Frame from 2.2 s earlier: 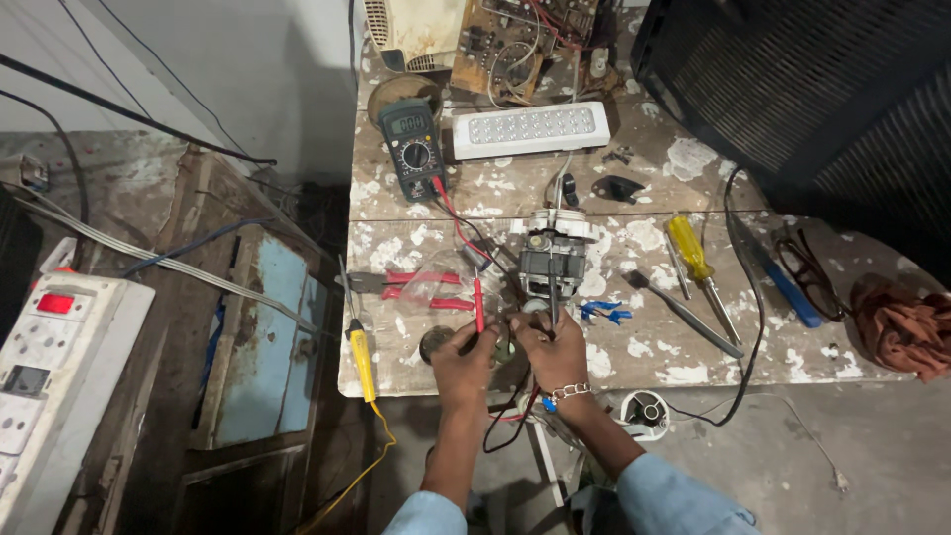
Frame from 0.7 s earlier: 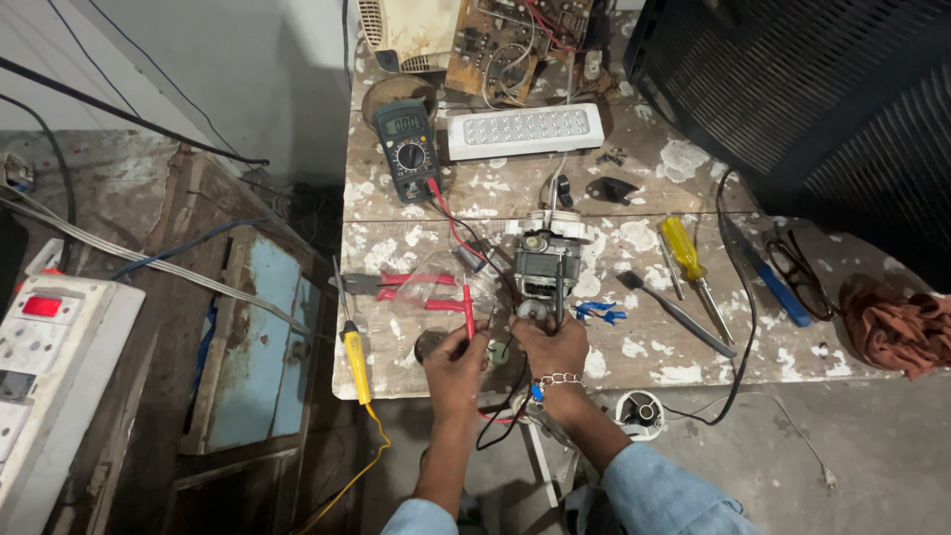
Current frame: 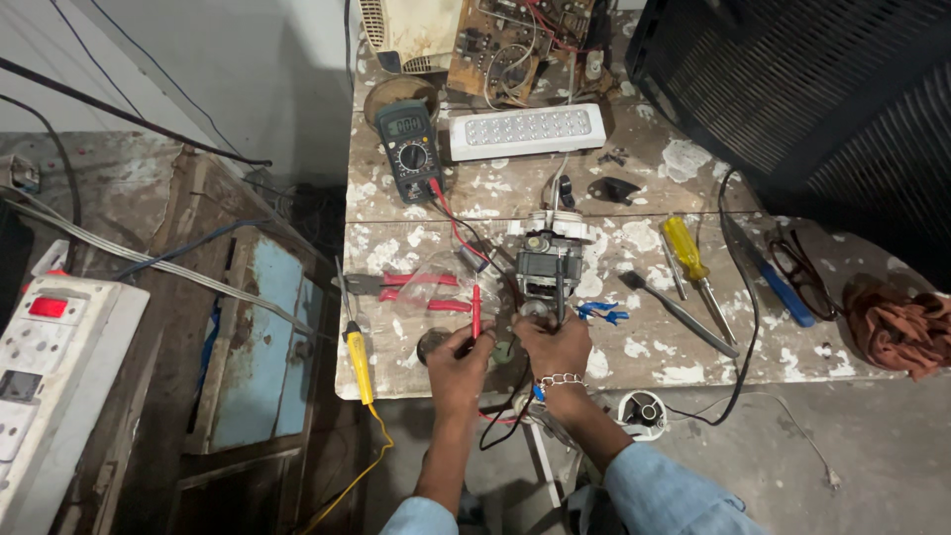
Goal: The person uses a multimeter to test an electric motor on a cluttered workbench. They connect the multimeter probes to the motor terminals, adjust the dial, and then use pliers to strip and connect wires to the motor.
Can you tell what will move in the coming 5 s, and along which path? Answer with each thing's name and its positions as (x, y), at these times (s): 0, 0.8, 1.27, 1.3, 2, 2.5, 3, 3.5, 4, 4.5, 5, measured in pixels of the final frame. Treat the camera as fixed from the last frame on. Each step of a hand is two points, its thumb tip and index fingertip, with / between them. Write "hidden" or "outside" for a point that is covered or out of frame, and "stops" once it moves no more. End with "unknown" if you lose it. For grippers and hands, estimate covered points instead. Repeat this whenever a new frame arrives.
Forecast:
black multimeter probe: (560, 300) (562, 301) (564, 304) (564, 304) (573, 319) (547, 330) (511, 331) (511, 330) (508, 328) (510, 335) (504, 329)
left hand: (491, 335)/(491, 323) (500, 330)/(500, 323) (501, 333)/(501, 325) (501, 332)/(501, 325) (476, 324)/(473, 320) (479, 336)/(469, 326) (478, 320)/(472, 311) stops
right hand: (518, 317)/(535, 321) (519, 318)/(533, 327) (521, 319)/(541, 333) (520, 319)/(541, 333) (560, 309)/(546, 327) (534, 348)/(524, 346) (502, 359)/(494, 372) (500, 353)/(485, 365) (495, 349)/(486, 362) (497, 356)/(486, 369) (490, 350)/(483, 363)

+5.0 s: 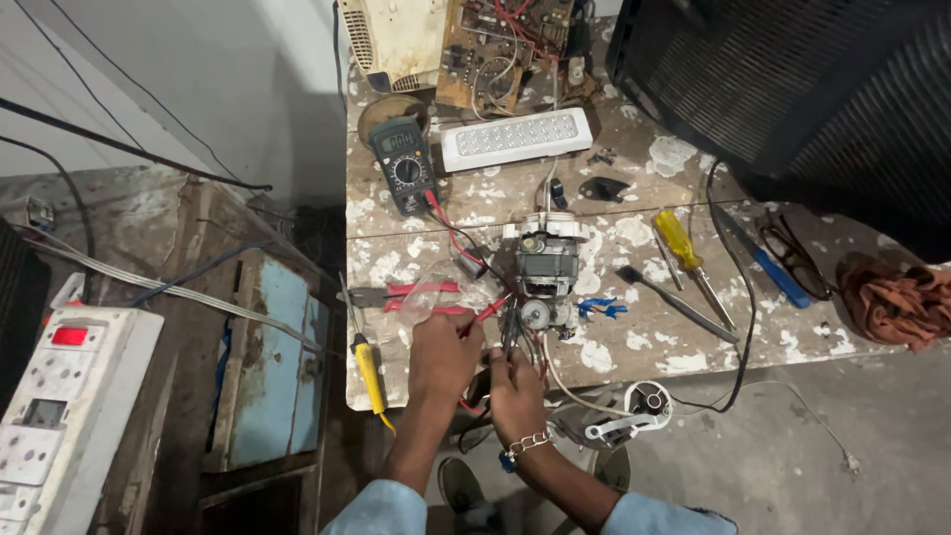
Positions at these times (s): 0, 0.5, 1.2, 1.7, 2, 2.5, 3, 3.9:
right hand: (496, 351)/(490, 365) (498, 344)/(495, 358) (495, 346)/(496, 360) (491, 352)/(495, 357) (484, 357)/(488, 361) (474, 355)/(485, 353) (467, 359)/(482, 358) (463, 354)/(481, 354)

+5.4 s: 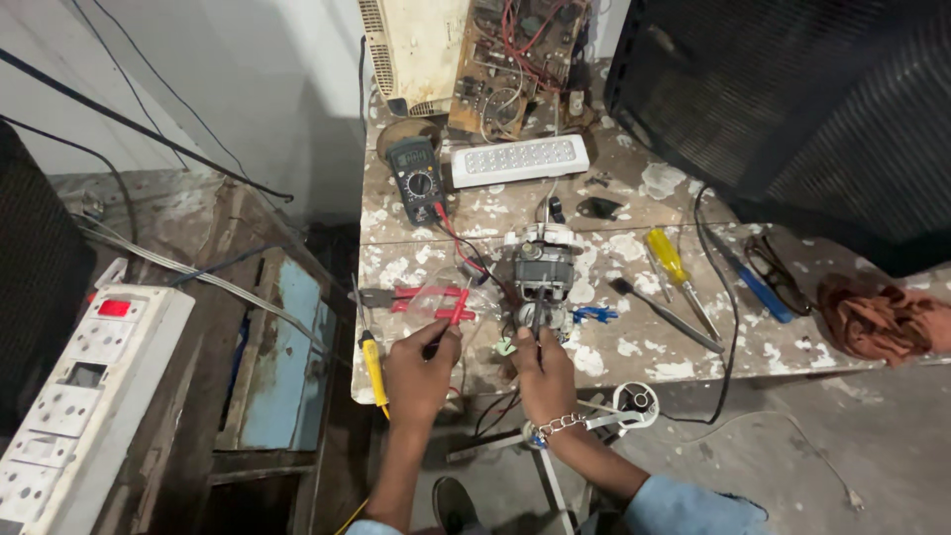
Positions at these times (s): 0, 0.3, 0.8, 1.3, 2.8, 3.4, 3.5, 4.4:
red multimeter probe: (456, 312) (463, 305) (467, 292) (442, 280) (501, 242) (446, 146) stops
black multimeter probe: (535, 324) (508, 313) (478, 300) (468, 280) (512, 247) hidden hidden hidden
multimeter's round black dial: (421, 183) (421, 183) (421, 183) (421, 183) (422, 189) (420, 191) (420, 192) (429, 200)
left hand: (452, 334)/(446, 323) (461, 329)/(466, 321) (467, 313)/(479, 305) (440, 297)/(434, 287) (438, 194)/(424, 191) (437, 200)/(419, 195) (438, 199)/(420, 197) (439, 206)/(427, 206)
right hand: (522, 331)/(520, 348) (504, 330)/(491, 339) (481, 321)/(477, 310) (469, 303)/(471, 283) (496, 250)/(491, 260) (424, 156)/(429, 162) stops

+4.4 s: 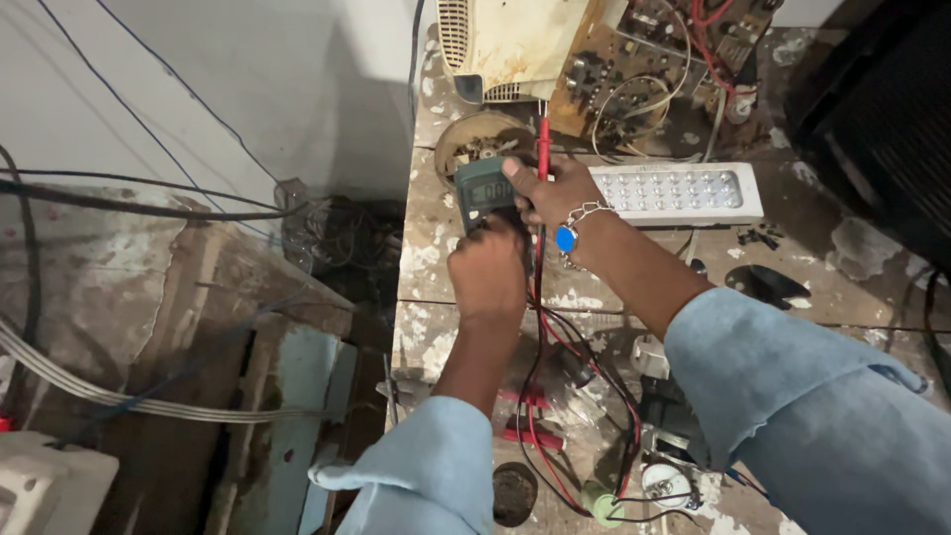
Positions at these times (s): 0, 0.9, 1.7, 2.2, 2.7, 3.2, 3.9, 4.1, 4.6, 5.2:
red multimeter probe: (544, 149) (546, 143) (569, 201) (575, 217) (545, 351) (616, 479) (599, 511) (613, 511) (623, 477) (622, 460)
black multimeter probe: hidden hidden hidden (559, 210) (524, 347) (602, 425) (711, 494) (731, 500) (723, 531) outside
left hand: (510, 234)/(492, 230) (522, 219)/(497, 237) (483, 272)/(475, 263) (507, 359)/(488, 310) (528, 503)/(504, 446) outside/(593, 496) outside/(577, 515) outside/(588, 522) (585, 522)/(590, 486) (582, 510)/(586, 485)
right hand: (505, 165)/(511, 171) (506, 162)/(512, 175) (540, 208)/(532, 218) (541, 251)/(528, 234) (567, 379)/(520, 381) (598, 469)/(566, 431) (716, 508)/(718, 476) (735, 523)/(738, 495) outside/(741, 526) outside

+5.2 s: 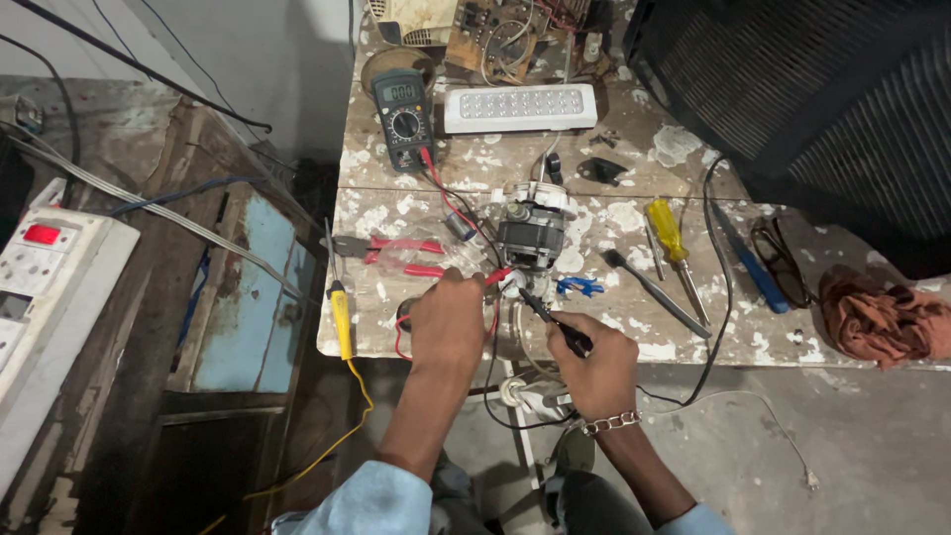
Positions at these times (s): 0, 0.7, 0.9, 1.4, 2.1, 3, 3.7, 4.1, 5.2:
red multimeter probe: (492, 278) (495, 279) (495, 278) (493, 274) (493, 272) (490, 273) (486, 267) (486, 266) (476, 261)
left hand: (464, 312)/(469, 298) (466, 306)/(471, 295) (466, 307)/(471, 295) (463, 302)/(468, 292) (464, 299)/(469, 288) (462, 298)/(467, 288) (461, 291)/(465, 280) (459, 287)/(464, 278) (446, 290)/(454, 277)

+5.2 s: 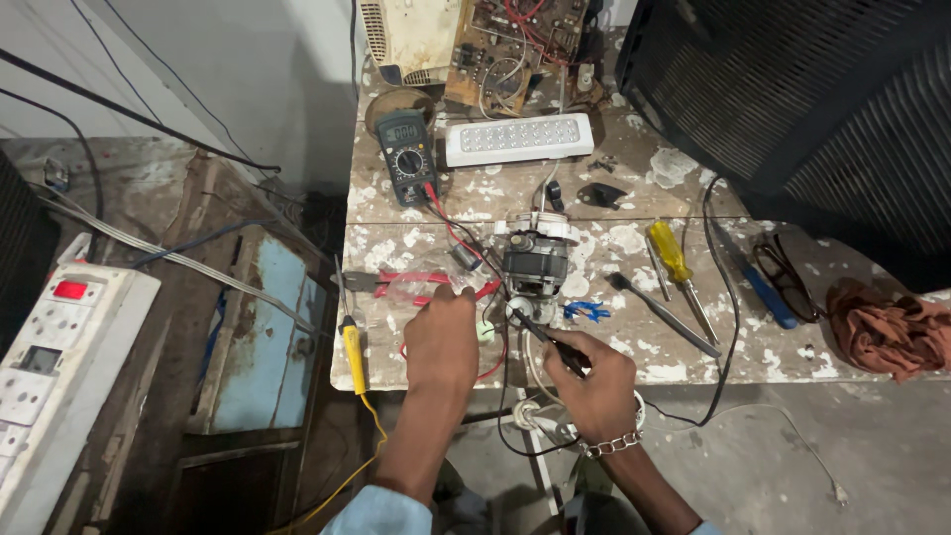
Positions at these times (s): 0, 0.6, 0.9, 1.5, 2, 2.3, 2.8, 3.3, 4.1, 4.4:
red multimeter probe: (483, 291) (472, 300) (480, 298) (453, 272) (391, 175) (400, 201) (409, 184) (371, 138) (455, 237) (456, 224)
black multimeter probe: (539, 333) (542, 309) (522, 307) (469, 272) (405, 170) (413, 199) (425, 184) (390, 135) (467, 236) (470, 225)
left hand: (455, 321)/(463, 307) (461, 314)/(459, 309) (481, 322)/(477, 317) (461, 304)/(464, 288) (418, 225)/(415, 181) (437, 221)/(439, 200) (446, 199)/(443, 182) (424, 161)/(423, 136) (484, 250)/(494, 254) (498, 241)/(504, 243)
right hand: (549, 349)/(554, 334) (553, 330)/(558, 315) (536, 329)/(530, 312) (470, 309)/(477, 292) (413, 201)/(420, 188) (440, 229)/(458, 203) (536, 273)/(546, 273) (546, 309)/(554, 303) (553, 279)/(562, 236) (512, 266)/(514, 249)

